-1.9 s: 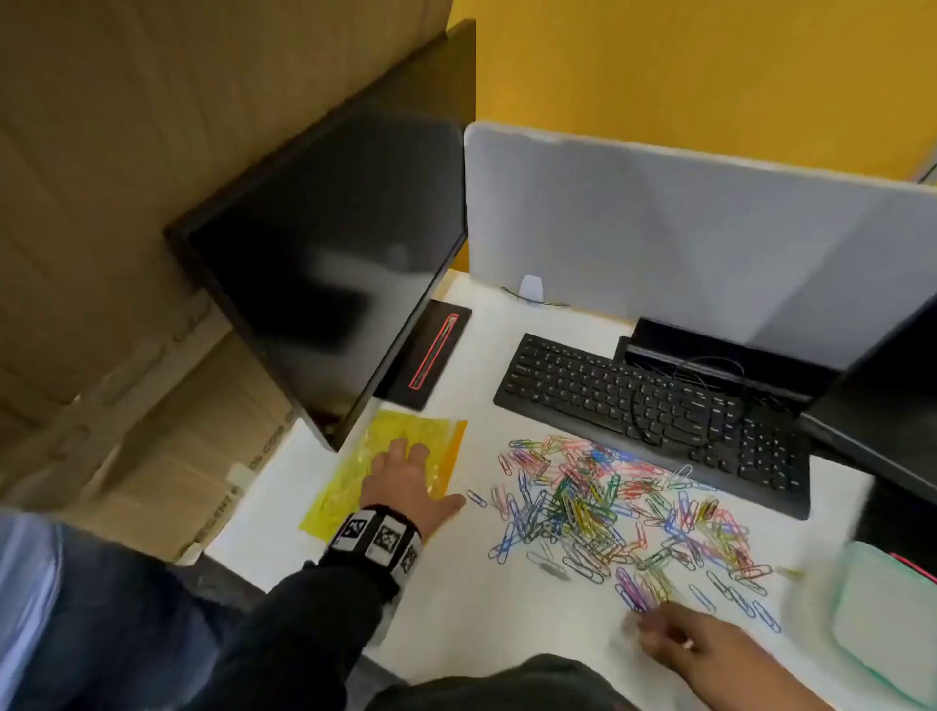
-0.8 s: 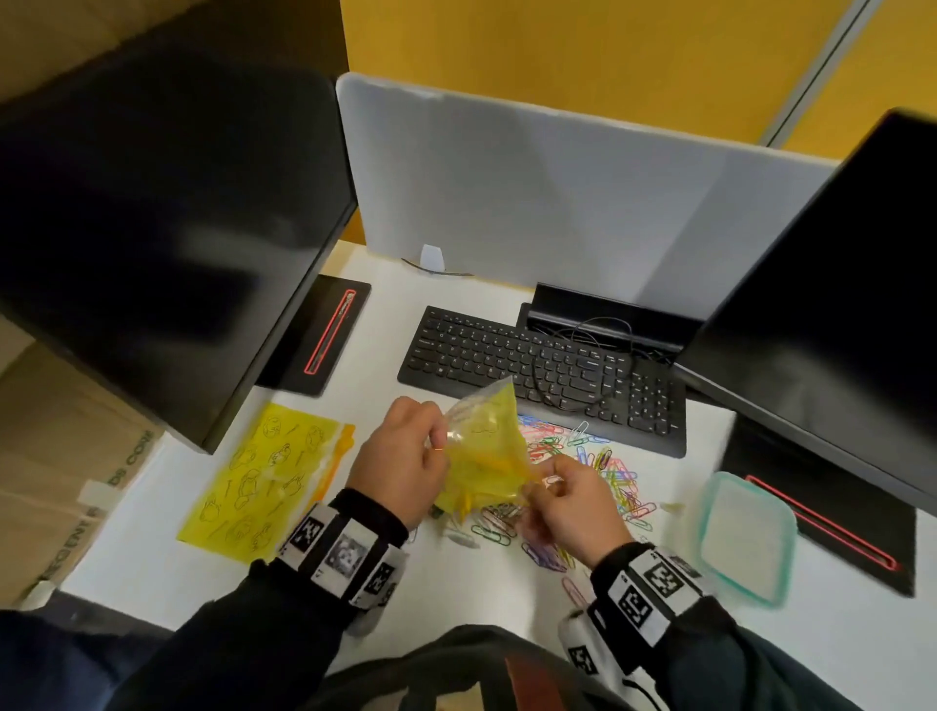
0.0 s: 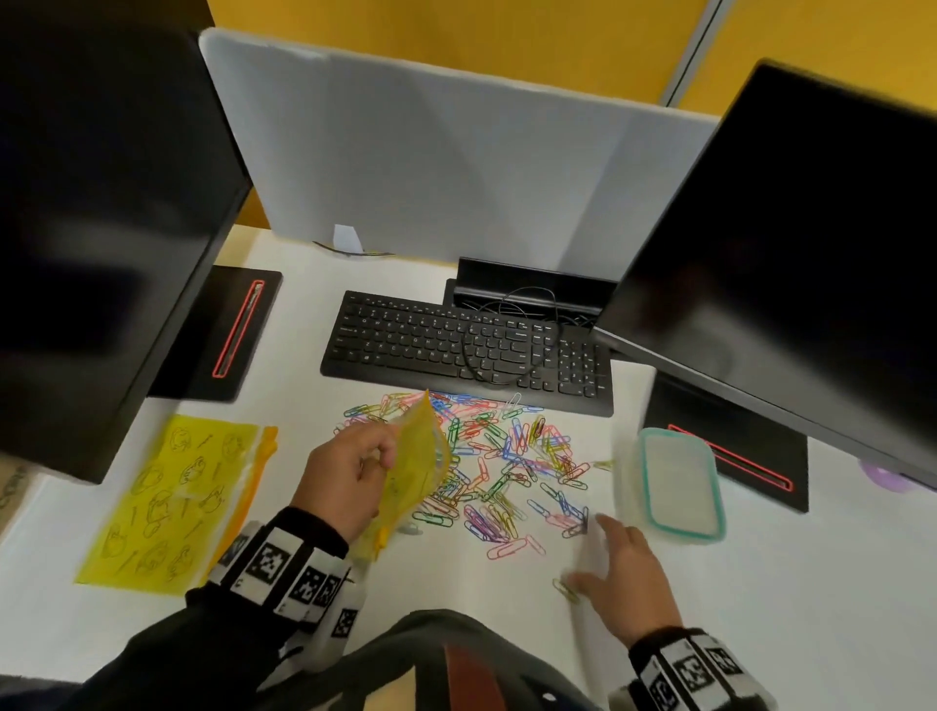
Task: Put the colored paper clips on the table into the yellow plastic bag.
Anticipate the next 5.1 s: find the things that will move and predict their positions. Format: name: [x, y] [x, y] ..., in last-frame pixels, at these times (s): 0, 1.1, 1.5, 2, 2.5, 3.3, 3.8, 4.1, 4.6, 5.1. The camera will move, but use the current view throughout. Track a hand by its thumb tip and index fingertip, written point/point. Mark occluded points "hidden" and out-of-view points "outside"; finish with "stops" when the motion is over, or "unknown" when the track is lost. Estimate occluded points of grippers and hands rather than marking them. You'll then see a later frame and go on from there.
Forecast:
yellow plastic zip bag: [408, 472] [411, 512] [440, 483] [439, 484] [444, 479] [431, 472] [440, 484] [451, 494] [441, 479] [434, 480]
colored paper clips: [483, 466] [499, 460] [503, 460] [489, 475] [468, 425] [492, 466] [497, 461] [459, 428] [486, 449] [485, 456]
left hand: [369, 464]/[391, 470] [418, 498]/[393, 479] [407, 501]/[405, 492] [410, 477]/[421, 475] [416, 485]/[419, 476] [407, 487]/[422, 474] [447, 516]/[414, 487] [454, 518]/[423, 492] [439, 506]/[411, 485] [432, 506]/[403, 486]
right hand: [569, 578]/[594, 513] [527, 524]/[563, 434] [546, 491]/[536, 488] [491, 495]/[501, 491] [435, 528]/[470, 534] [515, 513]/[516, 454] [542, 465]/[537, 462] [455, 451]/[458, 431] [557, 521]/[553, 498] [520, 488]/[492, 451]

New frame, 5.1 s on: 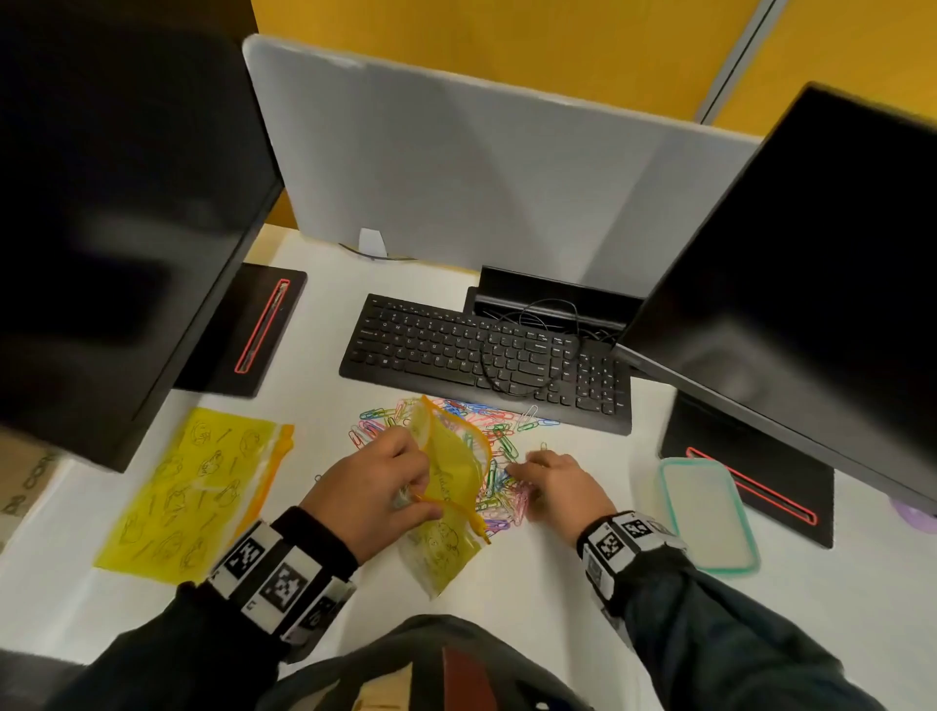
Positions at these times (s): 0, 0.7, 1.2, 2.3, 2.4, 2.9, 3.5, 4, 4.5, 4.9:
yellow plastic zip bag: [448, 491] [449, 497] [441, 489] [431, 484] [430, 486] [439, 495] [451, 504] [429, 494] [423, 492] [432, 495]
colored paper clips: [499, 469] [501, 447] [488, 453] [490, 465] [489, 469] [498, 476] [482, 450] [476, 465] [472, 464] [498, 486]
left hand: [445, 518]/[417, 495] [448, 524]/[428, 494] [438, 513]/[411, 493] [426, 505]/[397, 490] [428, 506]/[399, 491] [435, 518]/[408, 498] [445, 526]/[421, 500] [424, 515]/[395, 496] [417, 514]/[388, 493] [425, 519]/[398, 499]
right hand: [532, 503]/[505, 463] [491, 460]/[497, 451] [520, 580]/[536, 507] [493, 539]/[519, 459] [496, 538]/[515, 468] [528, 489]/[526, 487] [468, 467]/[479, 460] [541, 528]/[533, 517] [491, 507]/[477, 470] [529, 500]/[511, 491]

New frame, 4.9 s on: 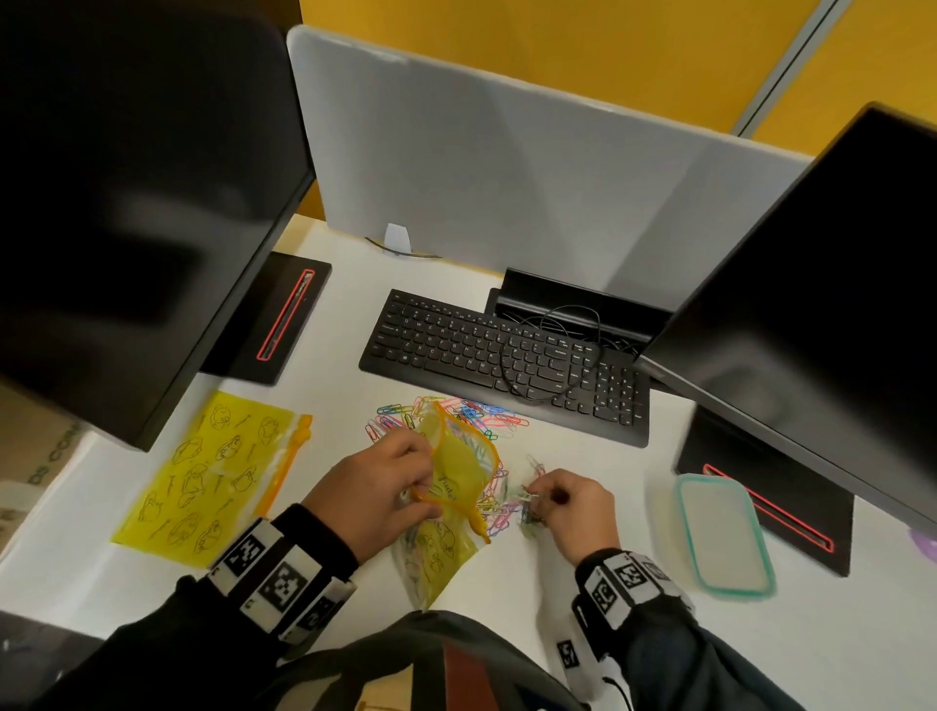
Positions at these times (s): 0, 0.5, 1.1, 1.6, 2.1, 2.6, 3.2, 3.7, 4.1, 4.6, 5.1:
yellow plastic zip bag: [451, 495] [455, 501] [452, 489] [431, 484] [432, 486] [441, 497] [460, 517] [489, 523] [486, 534] [469, 532] [484, 533]
colored paper clips: [517, 491] [477, 444] [486, 441] [467, 455] [492, 486] [494, 475] [524, 414] [529, 500] [522, 511] [490, 461] [530, 477]
left hand: [442, 519]/[418, 498] [451, 519]/[429, 498] [442, 514]/[417, 493] [423, 505]/[395, 491] [424, 502]/[395, 490] [433, 519]/[403, 502] [457, 525]/[431, 502] [483, 526]/[445, 520] [472, 546]/[440, 539] [453, 555]/[450, 544] [476, 557]/[470, 545]
right hand: [542, 506]/[526, 496] [479, 458]/[478, 444] [513, 458]/[491, 404] [446, 445]/[449, 399] [494, 555]/[524, 451] [516, 490]/[504, 481] [514, 441]/[520, 430] [584, 505]/[564, 489] [529, 528]/[523, 501] [521, 493]/[508, 485] [525, 486]/[533, 479]

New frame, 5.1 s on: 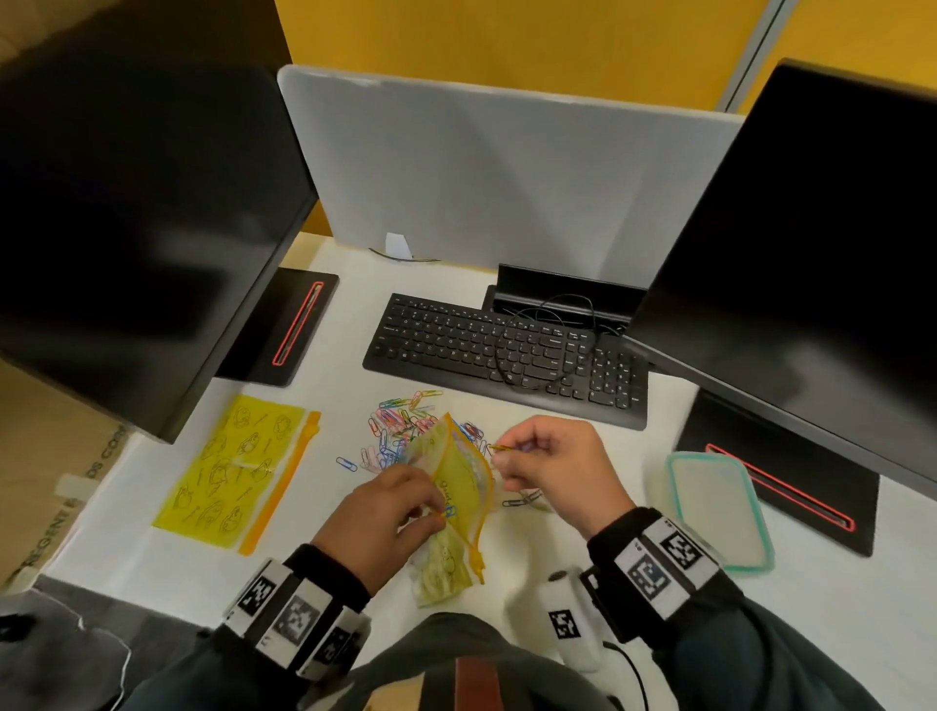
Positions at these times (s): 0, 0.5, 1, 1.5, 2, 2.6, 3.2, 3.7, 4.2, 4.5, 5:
yellow plastic zip bag: [455, 506] [438, 503] [399, 501] [421, 495] [469, 483] [443, 477] [453, 486] [461, 468] [490, 482] [475, 478] [454, 476]
colored paper clips: [492, 450] [436, 441] [432, 446] [495, 465] [475, 436] [487, 452] [532, 416] [496, 403] [417, 424] stops
left hand: [444, 525]/[445, 518] [427, 528]/[425, 521] [385, 522]/[373, 523] [410, 514]/[389, 516] [463, 503]/[436, 498] [437, 501]/[403, 501] [440, 510]/[413, 505] [455, 494]/[425, 487] [480, 509]/[447, 504] [464, 500]/[434, 498] [443, 503]/[409, 508]
right hand: [495, 462]/[499, 453] [530, 510]/[531, 468] [461, 500]/[471, 439] [528, 471]/[515, 468] [473, 445]/[467, 410] [501, 467]/[491, 454] [537, 431]/[535, 420] [501, 424]/[500, 409] [545, 430]/[536, 402] [625, 566]/[624, 519] [635, 584]/[624, 541]

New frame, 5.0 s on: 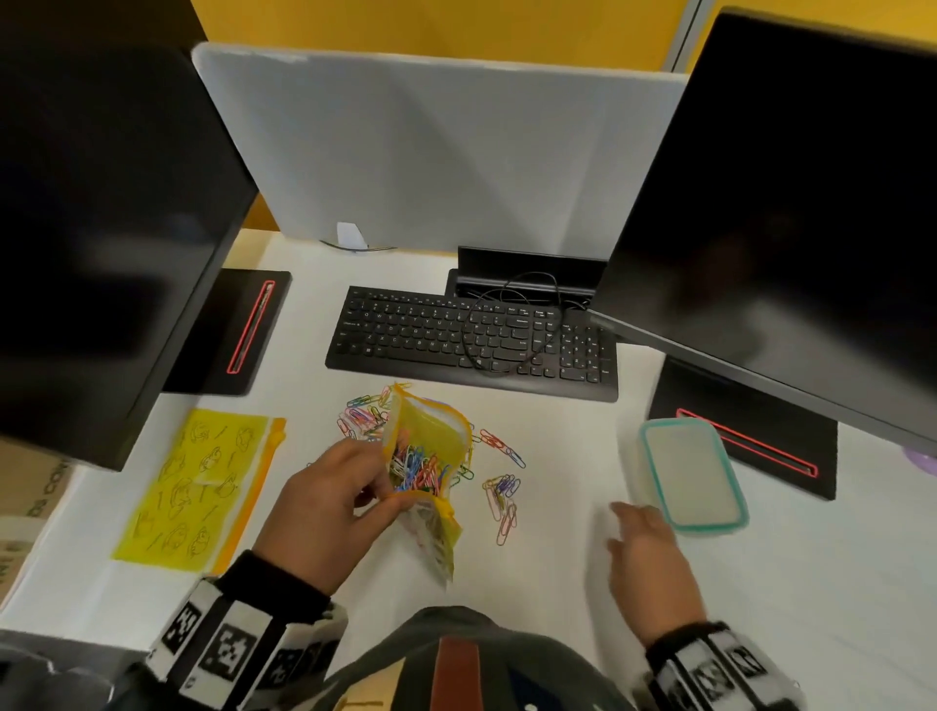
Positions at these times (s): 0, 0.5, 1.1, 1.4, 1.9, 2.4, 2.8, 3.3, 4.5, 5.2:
yellow plastic zip bag: [426, 472] [411, 478] [391, 479] [394, 486] [418, 482] [441, 484] [369, 492] [311, 509] [234, 518] [285, 492]
colored paper clips: [439, 437] [439, 437] [445, 450] [450, 445] [471, 457] [433, 427] [415, 435] [378, 447] [294, 416] [388, 480]
left hand: [417, 502]/[382, 510] [403, 503]/[368, 504] [391, 509]/[350, 517] [395, 512]/[356, 520] [413, 510]/[376, 517] [442, 496]/[403, 496] [370, 521]/[329, 530] [306, 541]/[273, 555] [222, 555]/[197, 556] [271, 530]/[239, 531]
right hand: [619, 554]/[605, 513] [558, 542]/[539, 489] [475, 467]/[475, 452] [466, 473]/[472, 448] [503, 456]/[491, 446] [441, 426]/[451, 419] [465, 505]/[477, 421] [444, 456]/[445, 443] [312, 465]/[294, 439] [370, 426]/[345, 406]

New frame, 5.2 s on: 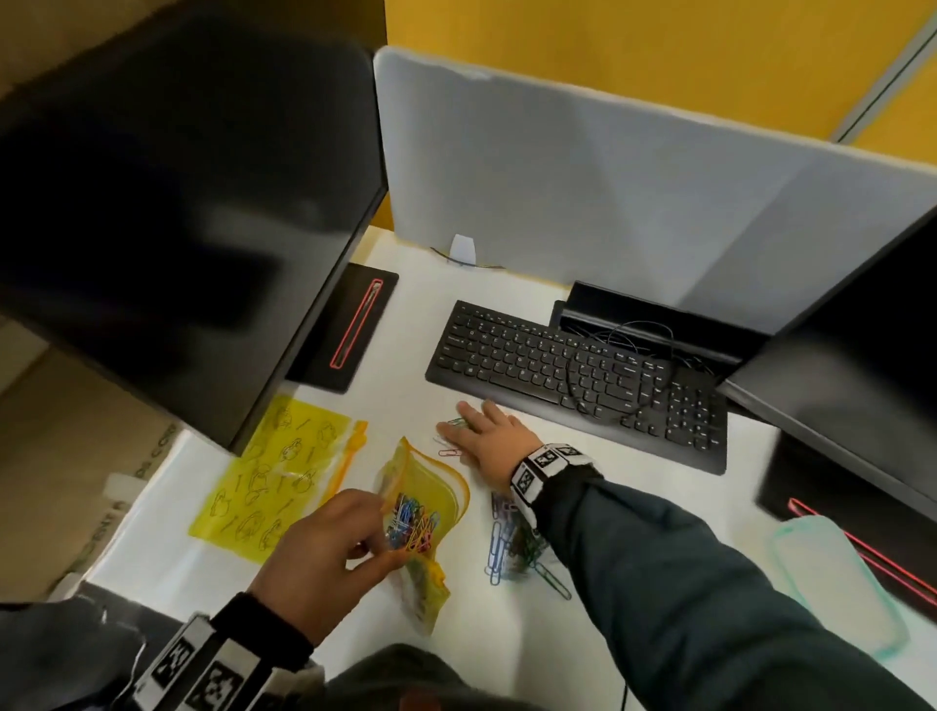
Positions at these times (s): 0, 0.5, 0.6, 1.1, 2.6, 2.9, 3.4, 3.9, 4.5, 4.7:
yellow plastic zip bag: [420, 523] [458, 521] [455, 523] [463, 527] [464, 527] [476, 528] [469, 522] [461, 520] [461, 520] [454, 524]
colored paper clips: [508, 525] [535, 512] [532, 511] [530, 504] [529, 505] [526, 509] [509, 530] [542, 520] [537, 516] [533, 517]
left hand: [408, 564]/[371, 556] [439, 552]/[408, 547] [445, 558]/[411, 546] [446, 557]/[423, 548] [454, 559]/[426, 550] [464, 560]/[433, 548] [467, 548]/[431, 540] [449, 548]/[420, 543] [454, 550]/[416, 546] [446, 555]/[410, 554]
right hand: [467, 452]/[443, 425] [581, 580]/[583, 466] [570, 570]/[574, 458] [583, 495]/[570, 487] [575, 521]/[576, 488] [583, 514]/[578, 502] [484, 489]/[494, 468] [632, 501]/[610, 447] [567, 513]/[555, 493] [514, 551]/[553, 479]

